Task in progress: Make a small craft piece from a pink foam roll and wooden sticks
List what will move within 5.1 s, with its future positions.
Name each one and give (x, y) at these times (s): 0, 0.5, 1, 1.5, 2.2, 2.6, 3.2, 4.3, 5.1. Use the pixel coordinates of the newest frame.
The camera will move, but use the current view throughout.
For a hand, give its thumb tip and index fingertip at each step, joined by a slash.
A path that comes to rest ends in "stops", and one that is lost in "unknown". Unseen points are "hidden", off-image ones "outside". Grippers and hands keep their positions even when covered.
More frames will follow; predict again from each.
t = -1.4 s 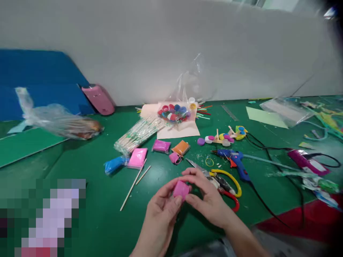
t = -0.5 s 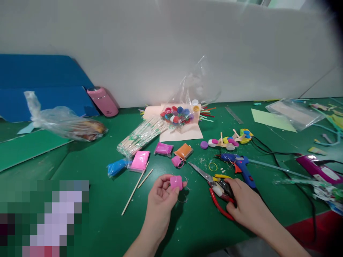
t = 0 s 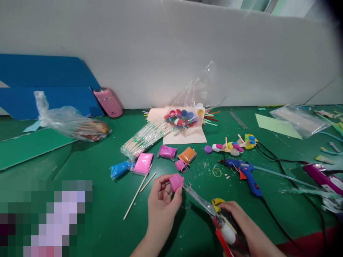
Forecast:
pink foam roll: (176, 182) (174, 185) (174, 186) (175, 188) (177, 187) (176, 187) (179, 186) (179, 189) (180, 190)
red and yellow scissors: (219, 218) (218, 225) (220, 232) (216, 232) stops
left hand: (178, 184)/(169, 176) (177, 191)/(167, 179) (176, 195)/(167, 183) (176, 196)/(167, 182) (169, 183)/(168, 177) (168, 183)/(170, 175) (171, 183)/(172, 175) (171, 187)/(173, 177) (171, 189)/(173, 178)
right hand: (228, 243)/(213, 205) (224, 249)/(213, 213) (224, 247)/(212, 217) (217, 251)/(207, 221) (214, 243)/(207, 219) (213, 248)/(207, 221) (211, 246)/(207, 216) (214, 246)/(210, 216) (213, 243)/(209, 218)

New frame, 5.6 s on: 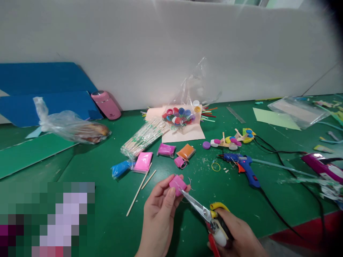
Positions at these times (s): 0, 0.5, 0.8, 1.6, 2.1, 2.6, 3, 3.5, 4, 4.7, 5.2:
pink foam roll: (178, 186) (178, 184) (179, 184) (181, 185) (181, 186) (181, 187) (180, 186) (180, 186) (180, 186) (183, 186) (171, 178)
red and yellow scissors: (213, 222) (211, 221) (211, 221) (212, 223) (212, 225) (213, 226) (213, 225) (213, 225) (214, 229) (223, 222) (231, 216)
left hand: (170, 185)/(171, 175) (171, 184)/(171, 175) (174, 186)/(171, 175) (174, 189)/(170, 175) (174, 191)/(171, 177) (178, 193)/(174, 178) (177, 195)/(175, 178) (177, 195)/(175, 177) (178, 195)/(177, 176) (178, 195)/(183, 177) (168, 186)/(167, 170)
right hand: (211, 235)/(207, 221) (206, 236)/(205, 223) (205, 237)/(204, 221) (206, 240)/(206, 222) (203, 237)/(205, 224) (200, 232)/(203, 223) (204, 229)/(206, 222) (204, 232)/(204, 221) (201, 232)/(202, 230) unknown

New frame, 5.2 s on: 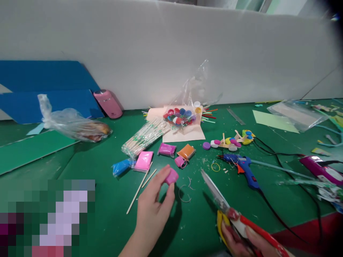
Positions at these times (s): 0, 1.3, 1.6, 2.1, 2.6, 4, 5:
pink foam roll: (171, 176) (190, 198) (190, 200) (197, 210) (193, 208) (187, 201) (192, 220)
red and yellow scissors: (230, 213) (224, 189) stops
left hand: (169, 184)/(168, 169) (190, 193)/(190, 186) (188, 192)/(190, 188) (195, 207)/(195, 197) (191, 198)/(193, 193) (181, 188)/(189, 191) (198, 212)/(202, 214)
right hand: (232, 222)/(220, 225) (195, 204)/(189, 191) (199, 201)/(189, 197) (201, 192)/(201, 204) (199, 202)/(193, 204) (193, 193)/(190, 200) (201, 185)/(197, 190)

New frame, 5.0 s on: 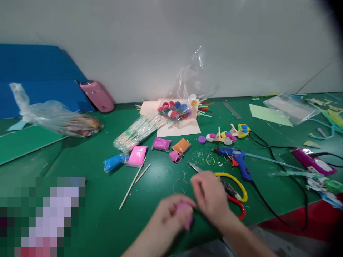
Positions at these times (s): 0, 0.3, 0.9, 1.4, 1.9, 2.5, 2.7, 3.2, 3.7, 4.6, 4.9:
pink foam roll: (185, 214) (171, 200) (183, 196) (186, 199) (186, 200) (178, 190) (174, 186) (181, 167) (176, 170) (176, 173) (176, 174)
blue hot glue gun: (236, 156) (236, 156) (236, 156) (236, 156) (236, 156) (236, 156) (236, 156) (236, 153) (224, 164) (223, 175) (224, 176)
left hand: (191, 206)/(195, 207) (167, 184)/(179, 182) (182, 204)/(179, 173) (184, 207)/(183, 187) (184, 209)/(184, 189) (177, 197)/(175, 183) (175, 192)/(170, 179) (174, 167)/(179, 160) (168, 167)/(176, 161) (168, 172)/(176, 163) (168, 172)/(176, 162)
right hand: (195, 179)/(191, 184) (205, 168)/(204, 173) (181, 211)/(178, 184) (186, 209)/(180, 188) (186, 209)/(180, 189) (201, 193)/(197, 172) (226, 185)/(223, 173) (235, 162)/(236, 160) (224, 181)/(217, 173) (222, 193)/(213, 183) (222, 194)/(214, 185)

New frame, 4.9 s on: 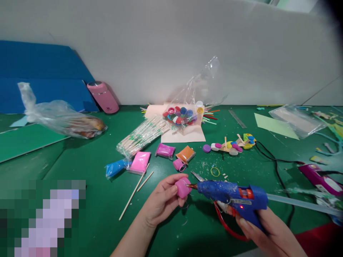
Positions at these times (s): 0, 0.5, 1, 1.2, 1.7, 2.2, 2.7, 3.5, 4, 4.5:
pink foam roll: (183, 188) (184, 189) (183, 189) (183, 188) (182, 187) (184, 187) (193, 191) (195, 194) stops
blue hot glue gun: (239, 198) (238, 197) (241, 200) (241, 202) (240, 202) (240, 173) (243, 173) stops
left hand: (175, 186)/(183, 175) (176, 187)/(183, 176) (175, 187)/(183, 175) (174, 186)/(181, 175) (173, 185)/(181, 175) (181, 192)/(180, 177) (190, 199)/(188, 182) (190, 200)/(191, 184) stops
right hand: (233, 214)/(222, 202) (234, 215)/(224, 205) (235, 217)/(225, 206) (235, 220)/(227, 208) (235, 220)/(228, 207) (241, 184)/(240, 178) (193, 205)/(193, 181) (195, 199)/(190, 186) stops

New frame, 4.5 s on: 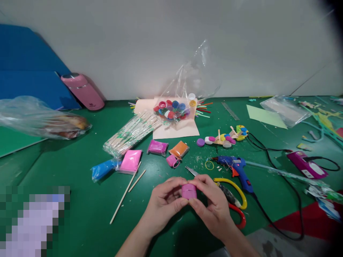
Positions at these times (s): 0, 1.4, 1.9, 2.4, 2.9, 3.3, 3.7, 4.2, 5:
pink foam roll: (189, 191) (189, 191) (190, 189) (194, 195) (195, 201) (194, 199) (191, 198) (186, 199) (193, 200)
left hand: (183, 199)/(184, 182) (183, 198)/(184, 183) (186, 197)/(185, 181) (190, 202)/(195, 186) (190, 209)/(198, 192) (189, 207)/(196, 190) (184, 205)/(189, 189) (178, 204)/(186, 185) (186, 207)/(192, 191)
right hand: (188, 196)/(183, 184) (188, 197)/(184, 185) (189, 194)/(185, 184) (196, 202)/(190, 181) (199, 210)/(192, 188) (196, 208)/(190, 188) (192, 206)/(186, 188) (182, 207)/(178, 189) (191, 207)/(184, 190)

